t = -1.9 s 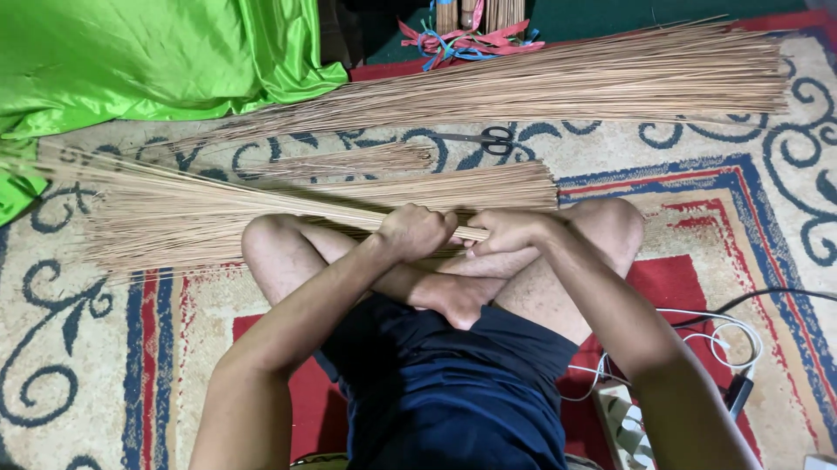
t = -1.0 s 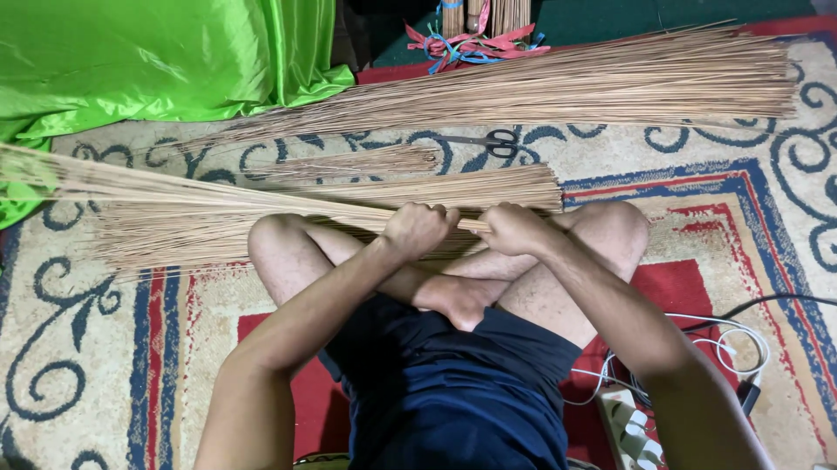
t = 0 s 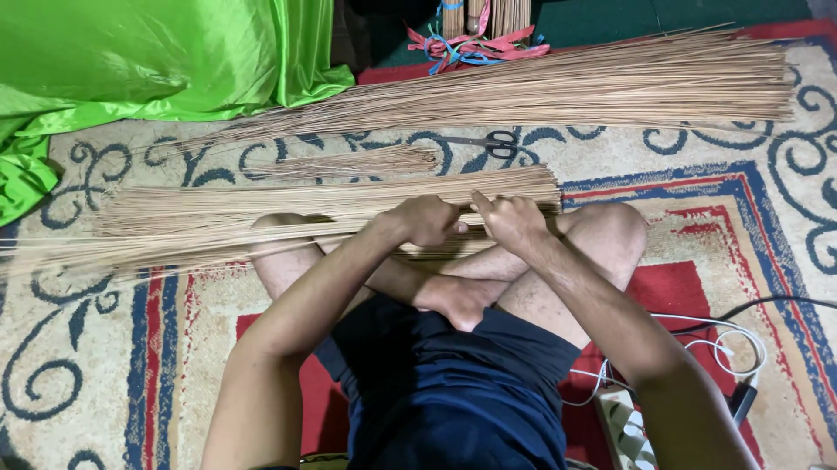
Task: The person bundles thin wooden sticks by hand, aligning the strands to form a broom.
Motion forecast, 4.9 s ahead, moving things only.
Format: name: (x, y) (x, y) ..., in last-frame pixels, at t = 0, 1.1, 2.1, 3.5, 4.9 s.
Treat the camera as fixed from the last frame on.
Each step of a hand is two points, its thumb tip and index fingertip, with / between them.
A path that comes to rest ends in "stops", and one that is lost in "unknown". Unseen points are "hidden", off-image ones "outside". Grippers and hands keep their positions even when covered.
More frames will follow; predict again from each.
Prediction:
small bundle of thin wooden sticks: (301, 232) (301, 212) (281, 231) (261, 249) (264, 251)
left hand: (464, 233)/(448, 229) (451, 228)/(446, 225) (411, 234)/(408, 222) (402, 239)/(390, 236) (396, 235)/(388, 231)
right hand: (488, 217)/(476, 196) (479, 235)/(488, 231) (535, 159)/(519, 170) (518, 207)/(515, 202) (508, 202)/(502, 198)

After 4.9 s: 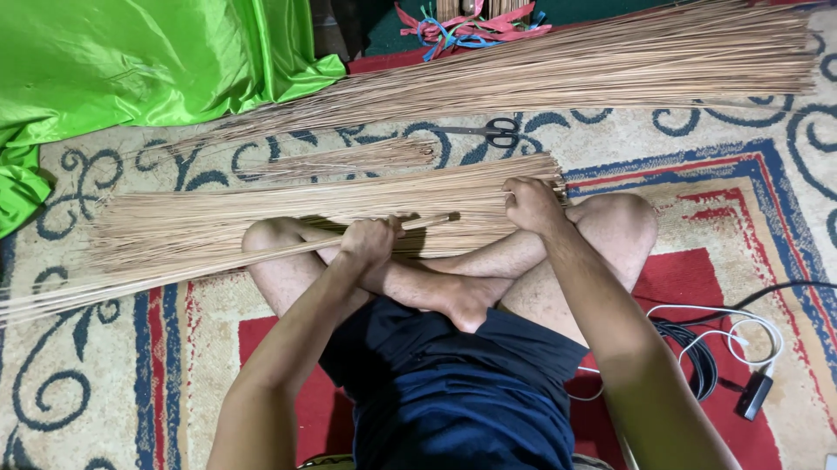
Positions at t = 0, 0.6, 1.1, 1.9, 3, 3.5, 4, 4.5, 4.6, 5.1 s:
small bundle of thin wooden sticks: (259, 256) (299, 222) (302, 266) (304, 274) (299, 288) (300, 288) (298, 290) (299, 274) (297, 261) (294, 243)
left hand: (394, 233)/(386, 229) (430, 175)/(425, 173) (444, 208)/(441, 203) (442, 213)/(434, 211) (455, 215)/(445, 218) (454, 214)/(445, 217) (457, 219)/(445, 229) (453, 224)/(439, 231) (448, 224)/(432, 227) (452, 233)/(437, 231)
right hand: (509, 196)/(503, 191) (523, 195)/(508, 190) (492, 217)/(482, 210) (516, 189)/(526, 174) (495, 194)/(512, 179) (494, 194)/(511, 182) (497, 195)/(513, 185) (534, 189)/(538, 175) (571, 171)/(556, 162) (576, 157)/(519, 154)

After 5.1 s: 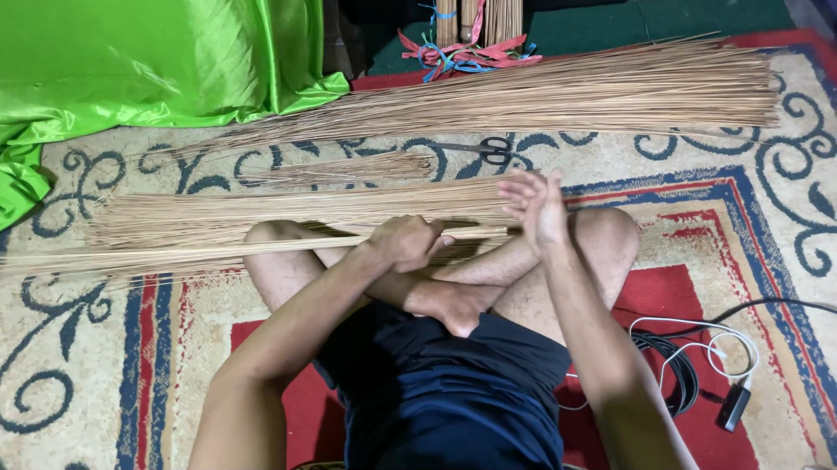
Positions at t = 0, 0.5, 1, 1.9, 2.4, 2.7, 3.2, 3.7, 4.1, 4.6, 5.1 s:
small bundle of thin wooden sticks: (298, 244) (297, 240) (299, 242) (293, 241) (295, 214) (293, 217) (295, 224) (295, 228) (298, 224) (296, 236) (297, 234)
left hand: (450, 238)/(434, 238) (446, 246)/(433, 241) (453, 242)/(440, 238) (450, 240)/(432, 230) (432, 232)/(437, 226) (433, 237)/(430, 241) (430, 240)/(425, 237) (435, 240)/(425, 232) (431, 227)/(433, 235) (435, 242)/(427, 244) (421, 229)/(420, 230)
right hand: (564, 173)/(513, 170) (534, 179)/(486, 184) (517, 177)/(470, 187) (477, 229)/(463, 214) (465, 251)/(472, 249) (471, 242)/(472, 236) (468, 249)/(471, 243) (475, 232)/(460, 225) (463, 243)/(461, 242) (472, 234)/(461, 221) (494, 202)/(487, 200)

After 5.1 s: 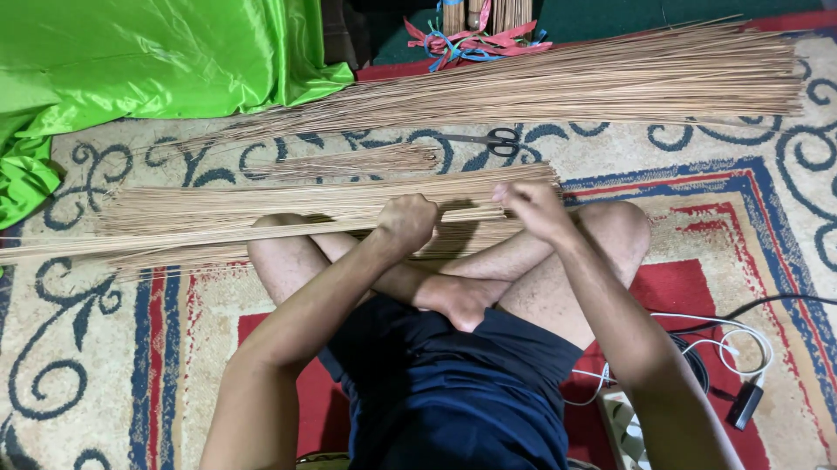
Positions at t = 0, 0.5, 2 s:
right hand: (499, 196)/(493, 193) (556, 150)/(503, 157) (566, 152)/(512, 157)

